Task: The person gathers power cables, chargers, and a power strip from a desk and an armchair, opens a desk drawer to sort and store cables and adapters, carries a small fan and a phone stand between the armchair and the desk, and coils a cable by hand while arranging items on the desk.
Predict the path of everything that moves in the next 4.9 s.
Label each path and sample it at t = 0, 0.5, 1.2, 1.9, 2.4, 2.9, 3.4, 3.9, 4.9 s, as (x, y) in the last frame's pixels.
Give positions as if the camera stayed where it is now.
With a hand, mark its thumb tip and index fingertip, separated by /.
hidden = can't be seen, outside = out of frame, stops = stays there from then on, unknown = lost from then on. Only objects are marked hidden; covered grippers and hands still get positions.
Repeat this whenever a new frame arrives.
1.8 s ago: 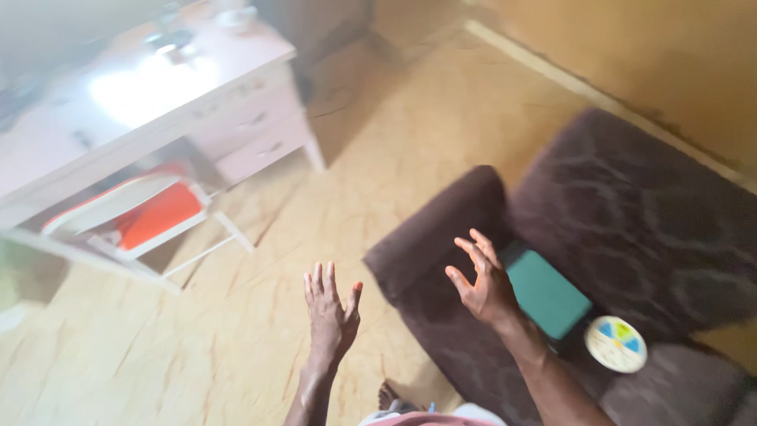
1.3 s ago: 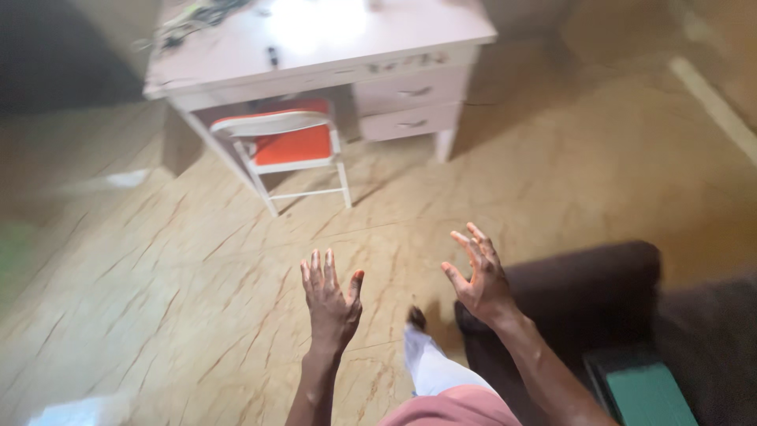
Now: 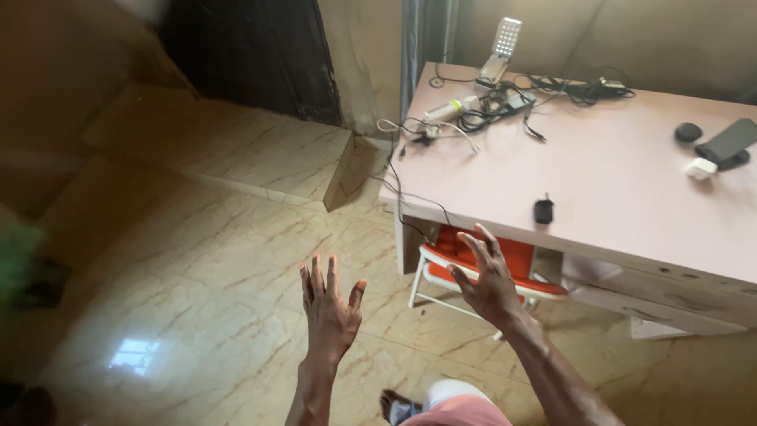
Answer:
white folding LED lamp: (498, 57) (498, 57) (498, 57) (498, 57) (498, 57) (469, 74) (478, 73) (479, 109) (463, 52)
left hand: (363, 283)/(331, 256) (320, 150)/(295, 129) (329, 73)/(320, 56) (372, 68)/(380, 51) (435, 55)/(446, 37) (470, 48)/(485, 36) (465, 77)/(475, 81) (485, 84)/(481, 94) (451, 36)/(454, 53)
right hand: (451, 269)/(463, 235) (384, 139)/(393, 113) (383, 72)/(399, 54) (400, 81)/(423, 72) (422, 88)/(445, 86) (447, 110)/(469, 103) (446, 107)/(467, 109) (461, 98)/(475, 107) (466, 100)/(473, 103)

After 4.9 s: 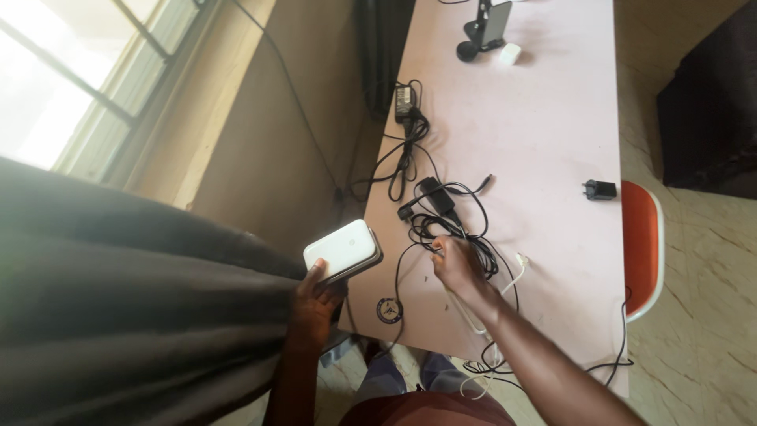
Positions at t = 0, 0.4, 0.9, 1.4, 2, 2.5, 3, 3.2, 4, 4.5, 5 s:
white folding LED lamp: (343, 251) (331, 269) (360, 282) (465, 320) outside outside outside outside outside outside outside
black charger with thin cable: (399, 278) (387, 285) (430, 309) (521, 343) outside outside outside outside outside outside outside
left hand: (316, 268)/(329, 264) (307, 285)/(321, 277) (347, 299)/(358, 285) (449, 334)/(458, 317) outside/(636, 399) outside outside outside outside outside outside
right hand: (430, 254)/(435, 244) (423, 255)/(424, 243) (478, 288)/(471, 287) (547, 352)/(539, 343) outside outside outside outside outside outside outside

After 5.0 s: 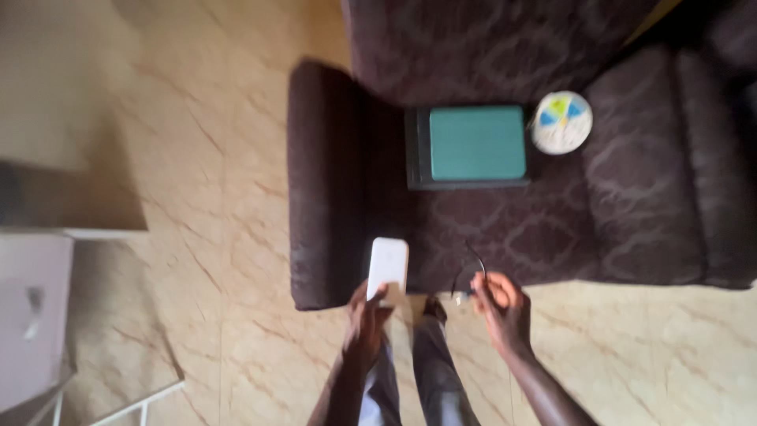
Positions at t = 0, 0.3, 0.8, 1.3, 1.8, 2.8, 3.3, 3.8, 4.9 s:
white folding LED lamp: (387, 270) (376, 256) stops
black charger with thin cable: (466, 282) (442, 252) (439, 235) (441, 247) (453, 243) (432, 401) (423, 373) (332, 313) (407, 423)
left hand: (378, 289)/(383, 282) (371, 265)/(376, 267) (393, 289)/(371, 265) (394, 305)/(383, 264) (393, 305)/(384, 265) (417, 407)/(427, 337) (391, 409)/(398, 410) (273, 317)/(288, 341) outside
right hand: (477, 279)/(475, 276) (441, 258)/(443, 258) (431, 262)/(436, 263) (415, 265)/(417, 260) (435, 264)/(435, 263) (415, 398)/(426, 388) (480, 324)/(464, 324) (472, 344)/(444, 330) (415, 395)/(419, 365)

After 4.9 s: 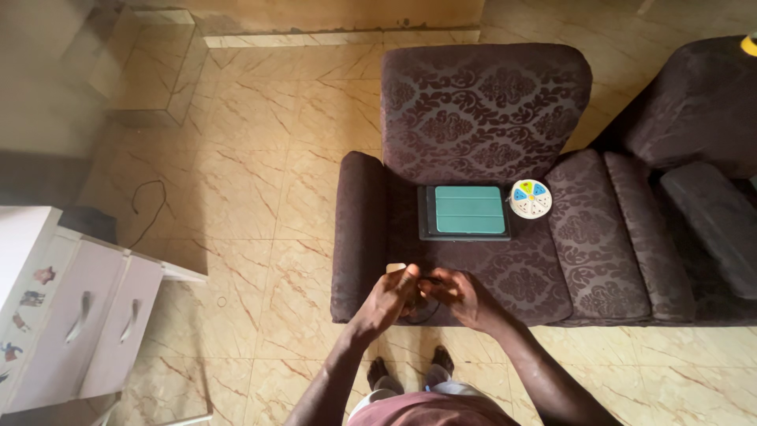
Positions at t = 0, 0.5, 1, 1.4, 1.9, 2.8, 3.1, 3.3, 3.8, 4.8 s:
white folding LED lamp: (395, 270) (395, 270) (395, 270) (395, 270) (395, 270) (395, 270) (395, 270) (394, 268) (394, 273) (383, 250)
black charger with thin cable: (421, 298) (417, 301) (413, 291) (424, 324) (409, 299) (399, 233) (398, 248) (398, 245) (402, 256) (408, 235)
left hand: (411, 267)/(424, 292) (399, 270)/(405, 274) (404, 268)/(402, 274) (411, 285)/(417, 308) (389, 295)/(401, 288) (393, 250)/(388, 239) (402, 260)/(389, 249) (406, 276)/(384, 254) (404, 279)/(384, 261) (412, 251)/(389, 227)
right hand: (426, 293)/(428, 292) (433, 285)/(424, 290) (435, 325)/(421, 320) (424, 293)/(414, 285) (428, 300)/(428, 286) (402, 257)/(409, 254) (400, 263)/(408, 261) (398, 260)/(409, 259) (406, 270)/(407, 268) (419, 259)/(424, 250)

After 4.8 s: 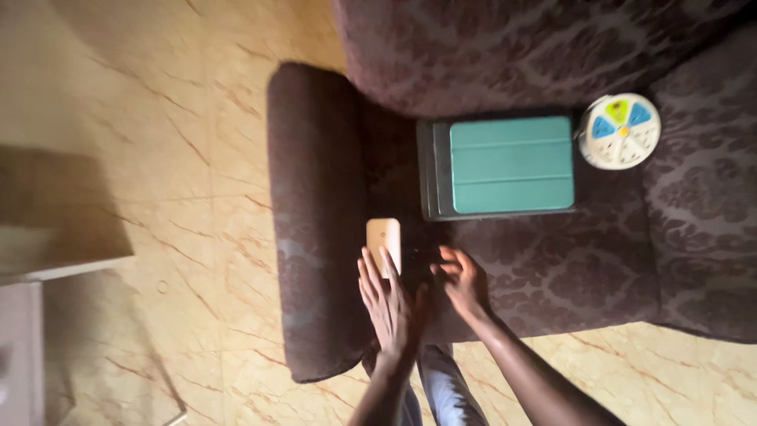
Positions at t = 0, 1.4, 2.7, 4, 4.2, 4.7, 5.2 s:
left hand: (424, 285)/(379, 249) outside outside outside outside outside outside
right hand: (435, 268)/(443, 249) outside outside outside outside outside outside

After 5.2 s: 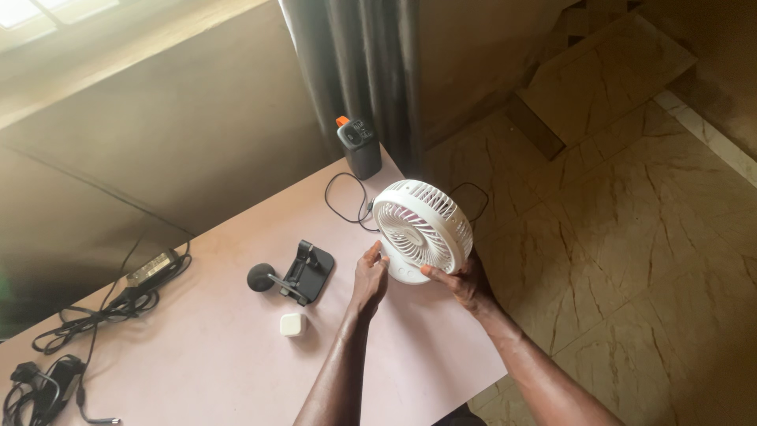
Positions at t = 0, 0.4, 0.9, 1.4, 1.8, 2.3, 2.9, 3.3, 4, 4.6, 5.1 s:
small white desk fan: (421, 231) (432, 272) (450, 331) outside outside hidden hidden hidden outside outside outside
left hand: (385, 258)/(378, 242) (381, 309)/(373, 282) (396, 352)/(389, 313) outside/(502, 415) outside outside outside outside outside outside outside
right hand: (423, 270)/(428, 239) (438, 313)/(440, 273) (452, 374)/(457, 327) outside outside outside unknown

